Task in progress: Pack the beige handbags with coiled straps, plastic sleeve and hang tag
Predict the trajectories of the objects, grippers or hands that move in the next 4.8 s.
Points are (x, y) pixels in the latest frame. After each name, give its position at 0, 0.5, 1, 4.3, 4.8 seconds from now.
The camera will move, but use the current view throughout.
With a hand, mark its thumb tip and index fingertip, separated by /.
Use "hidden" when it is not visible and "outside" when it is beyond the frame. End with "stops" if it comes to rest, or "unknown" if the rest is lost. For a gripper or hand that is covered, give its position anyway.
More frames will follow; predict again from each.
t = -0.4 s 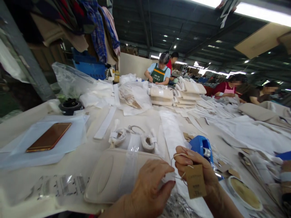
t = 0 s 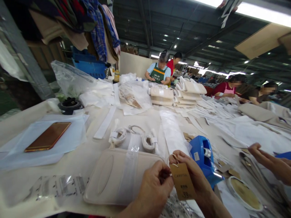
brown cardboard hang tag with string: (183, 181) (181, 200) (192, 195) hidden hidden
left hand: (174, 177)/(172, 178) (168, 166)/(163, 169) (163, 162)/(156, 165) unknown
right hand: (178, 156)/(178, 161) (174, 192)/(169, 170) (182, 188)/(179, 173) unknown

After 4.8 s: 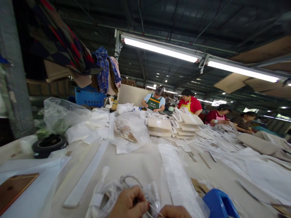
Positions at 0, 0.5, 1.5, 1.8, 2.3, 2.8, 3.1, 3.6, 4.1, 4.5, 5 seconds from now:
brown cardboard hang tag with string: hidden hidden hidden (154, 166) hidden hidden hidden (139, 175) (138, 173) (138, 178) (139, 180)

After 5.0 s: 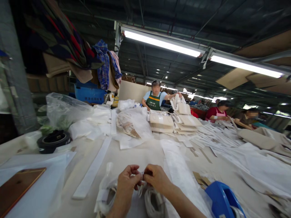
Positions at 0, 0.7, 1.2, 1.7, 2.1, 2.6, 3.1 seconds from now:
brown cardboard hang tag with string: (145, 174) (145, 172) (143, 170) (142, 172) (143, 170) (140, 165) (151, 176)
left hand: (141, 173)/(137, 168) (142, 171)/(139, 171) (140, 171)/(140, 170) (138, 172)/(140, 175) (137, 172)/(140, 177) (131, 170)/(134, 170) (140, 181)/(146, 173)
right hand: (143, 178)/(143, 178) (141, 178)/(142, 172) (145, 166)/(142, 168) (145, 166)/(143, 166) (148, 164)/(145, 165) (145, 174)/(144, 166) (149, 168)/(147, 169)

